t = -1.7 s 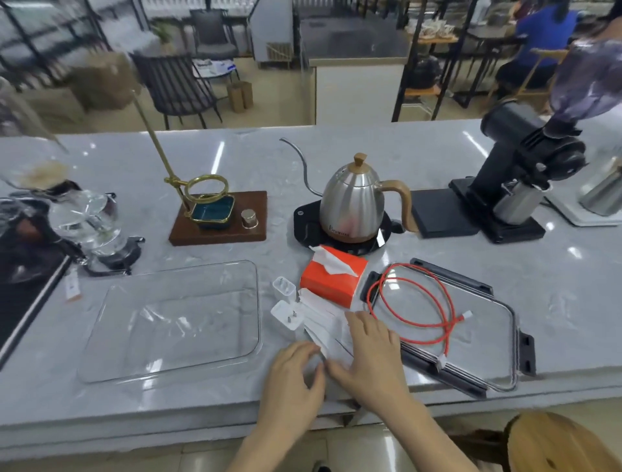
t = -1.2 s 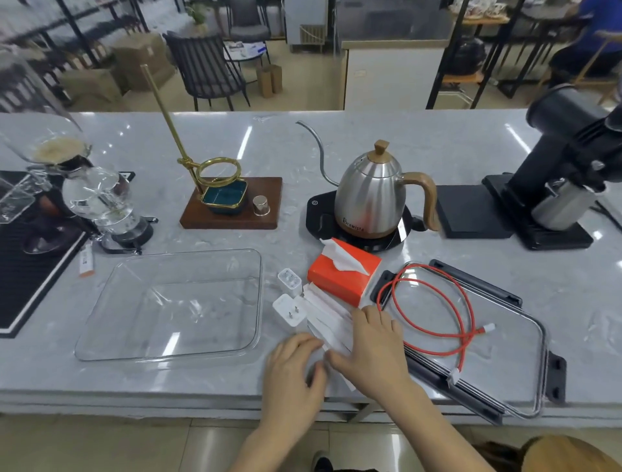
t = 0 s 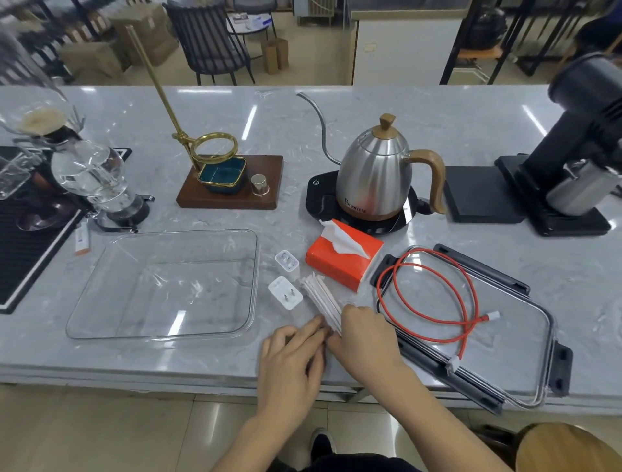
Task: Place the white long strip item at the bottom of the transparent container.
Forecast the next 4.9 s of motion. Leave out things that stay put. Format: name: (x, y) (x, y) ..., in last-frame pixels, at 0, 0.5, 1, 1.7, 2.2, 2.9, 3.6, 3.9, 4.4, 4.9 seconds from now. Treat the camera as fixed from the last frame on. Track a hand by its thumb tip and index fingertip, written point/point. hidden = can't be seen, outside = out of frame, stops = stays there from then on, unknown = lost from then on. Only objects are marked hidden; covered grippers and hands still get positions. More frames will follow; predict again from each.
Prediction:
bundle of white paper-wrapped straws: (328, 307) (333, 304) (343, 296) (339, 303) (327, 314) (329, 311) (330, 328) (329, 334) (301, 322) (305, 326)
left hand: (320, 349)/(330, 329) (321, 346)/(329, 329) (323, 340)/(332, 322) (339, 265)/(342, 259) (340, 254)/(319, 285) (352, 261)/(329, 278) (327, 266)/(307, 313) (332, 276)/(307, 322) (271, 264)/(255, 312) (263, 266)/(256, 317)
right hand: (336, 326)/(346, 326) (336, 327)/(347, 325) (350, 321)/(355, 320) (326, 337)/(333, 338) (312, 339)/(315, 332) (360, 303)/(321, 299) (366, 306)/(323, 307) (364, 306)/(322, 307) (345, 301)/(323, 300) (346, 308)/(325, 333)

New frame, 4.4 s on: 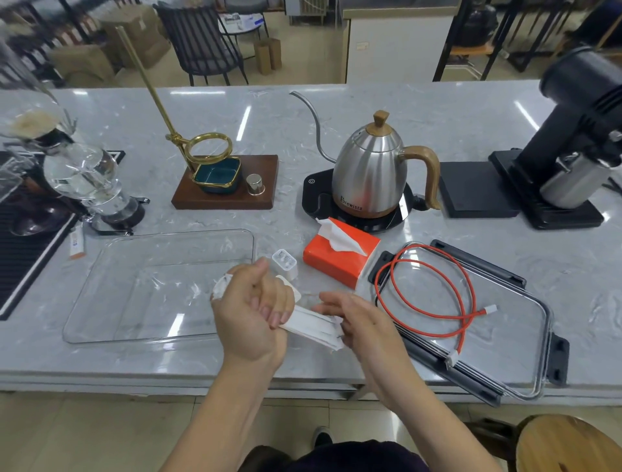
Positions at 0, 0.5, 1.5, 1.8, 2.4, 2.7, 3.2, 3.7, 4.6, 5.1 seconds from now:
bundle of white paper-wrapped straws: (299, 319) (307, 326) (278, 311) (245, 303) (182, 300) (203, 298) (214, 312) (214, 331) (215, 346) (212, 351)
left hand: (268, 262)/(253, 311) (260, 265)/(254, 316) (245, 273)/(248, 288) (189, 282)/(194, 276) (87, 286)/(93, 269) (108, 279)/(128, 279) (131, 312)/(108, 307) (133, 328)/(119, 321) (136, 339)/(110, 320) (136, 341)/(118, 324)
right hand: (343, 298)/(320, 298) (344, 305)/(324, 331) (328, 279)/(335, 317) (278, 260)/(285, 296) (157, 250)/(163, 278) (176, 252)/(187, 280) (190, 266)/(204, 288) (162, 316)/(186, 318) (187, 334)/(199, 334) (181, 340)/(186, 334)

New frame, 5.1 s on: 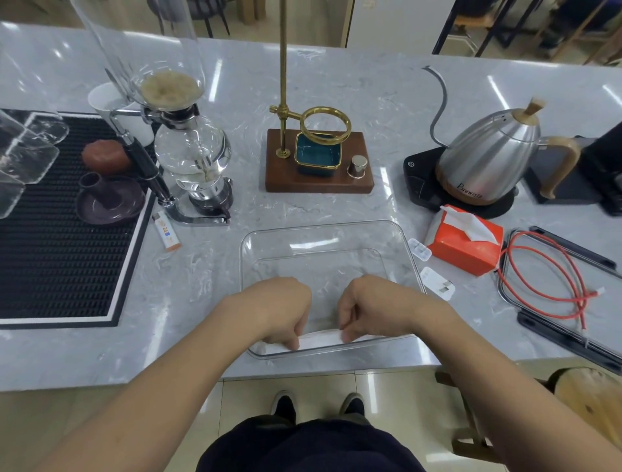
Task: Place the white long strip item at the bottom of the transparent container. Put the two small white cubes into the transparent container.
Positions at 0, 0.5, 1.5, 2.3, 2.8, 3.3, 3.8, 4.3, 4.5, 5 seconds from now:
bundle of white paper-wrapped straws: (317, 340) (314, 344) (303, 343) (320, 353) stops
left hand: (296, 342)/(279, 326) (297, 348)/(294, 333) (280, 345)/(283, 333) (313, 324)/(296, 323) (379, 298)/(366, 296) (424, 273)/(416, 274) (448, 275)/(448, 265) (441, 284)/(442, 267) (436, 281)/(436, 271) (443, 281)/(448, 267)
right hand: (341, 338)/(344, 332) (340, 343)/(344, 332) (325, 348)/(331, 342) (343, 319)/(354, 321) (410, 301)/(427, 307) (469, 292)/(487, 297) (460, 294)/(475, 290) (444, 298)/(449, 277) (443, 298)/(445, 279) (453, 296)/(452, 281)

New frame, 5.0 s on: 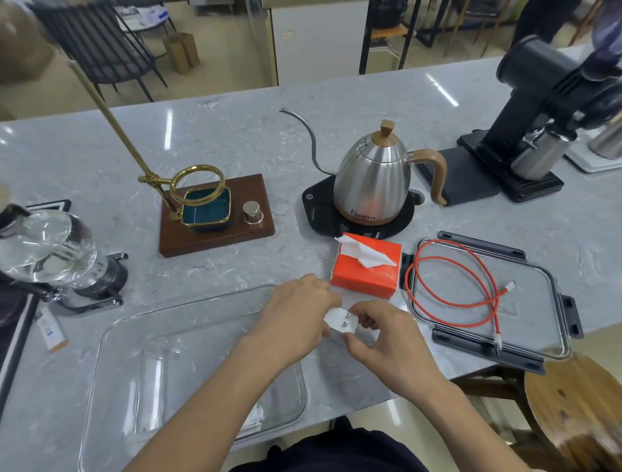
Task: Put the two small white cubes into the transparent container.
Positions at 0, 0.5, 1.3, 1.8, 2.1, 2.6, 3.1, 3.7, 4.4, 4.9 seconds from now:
larger white charger cube: (341, 320) (334, 295) (248, 350) (259, 374) (266, 377) (270, 385) (271, 394) (273, 405) stops
left hand: (336, 321)/(341, 304) (319, 308)/(331, 281) (244, 372)/(242, 342) (259, 396)/(255, 371) (267, 397)/(261, 375) (277, 403)/(269, 371) (278, 419)/(269, 386) (264, 400)/(269, 394) (264, 397)/(258, 398) (261, 343)/(262, 346)
right hand: (344, 337)/(345, 319) (343, 314)/(343, 288) (255, 364)/(251, 339) (258, 387)/(254, 367) (268, 392)/(260, 371) (263, 380)/(263, 368) (267, 393)/(263, 378) (263, 392)/(267, 385) (265, 388)/(267, 387) (315, 314)/(315, 316)

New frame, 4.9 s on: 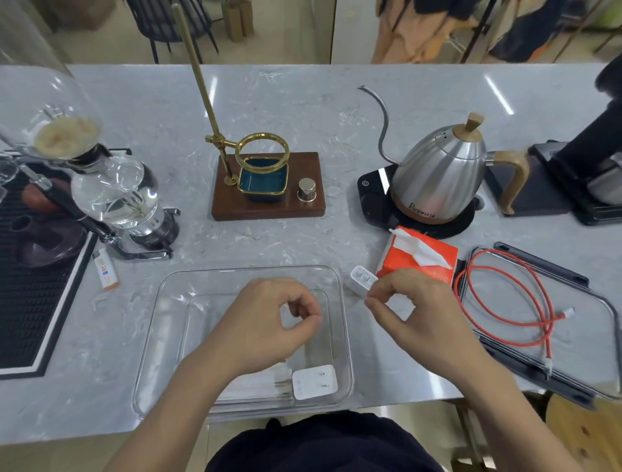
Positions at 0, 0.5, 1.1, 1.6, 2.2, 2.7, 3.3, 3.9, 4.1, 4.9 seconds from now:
smaller white charger cube: (363, 279) (363, 279) (365, 276) (374, 270) (328, 267) (301, 313) (305, 336) (308, 350) (309, 353) (312, 356)
left hand: (314, 320)/(316, 324) (360, 267)/(359, 271) (362, 277)/(369, 260) (371, 276)/(375, 267) (325, 276)/(330, 253) (300, 325)/(300, 305) (306, 347)/(304, 329) (317, 359)/(306, 348) (311, 356)/(306, 354) (297, 350)/(311, 347)
right hand: (370, 302)/(371, 304) (386, 288)/(389, 289) (365, 286)/(368, 278) (373, 280)/(372, 273) (327, 282)/(331, 257) (299, 329)/(298, 303) (308, 335)/(311, 337) (316, 344)/(315, 347) stops

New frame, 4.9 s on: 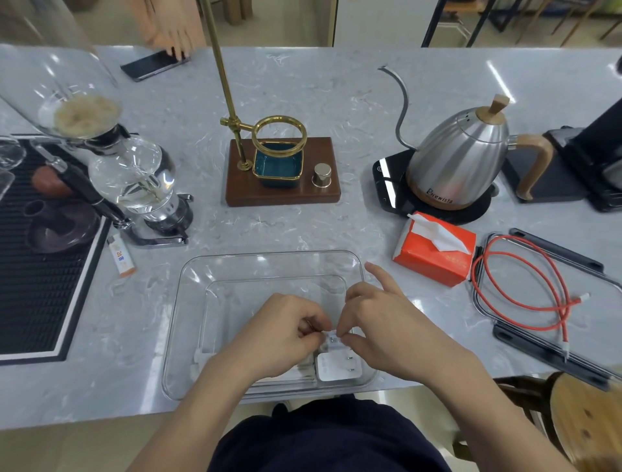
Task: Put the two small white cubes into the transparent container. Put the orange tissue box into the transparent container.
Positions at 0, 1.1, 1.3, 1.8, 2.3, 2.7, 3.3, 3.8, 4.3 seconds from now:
orange tissue box: (435, 249) (435, 249) (435, 249) (435, 249) (435, 249) (436, 248) (432, 250) (445, 227) (417, 211)
left hand: (319, 335)/(333, 331) (326, 311)/(337, 316) (332, 290)/(343, 292) (358, 248)/(364, 251) (420, 249)/(419, 235) (443, 257)/(441, 232) (428, 218)/(435, 241) (439, 194)/(438, 228) (357, 183)/(395, 202)
right hand: (343, 328)/(339, 334) (335, 316)/(336, 321) (340, 295)/(341, 296) (376, 263)/(391, 263) (444, 272)/(459, 260) (464, 272)/(483, 237) (506, 245)/(460, 249) (547, 233)/(492, 231) (550, 222)/(484, 208)

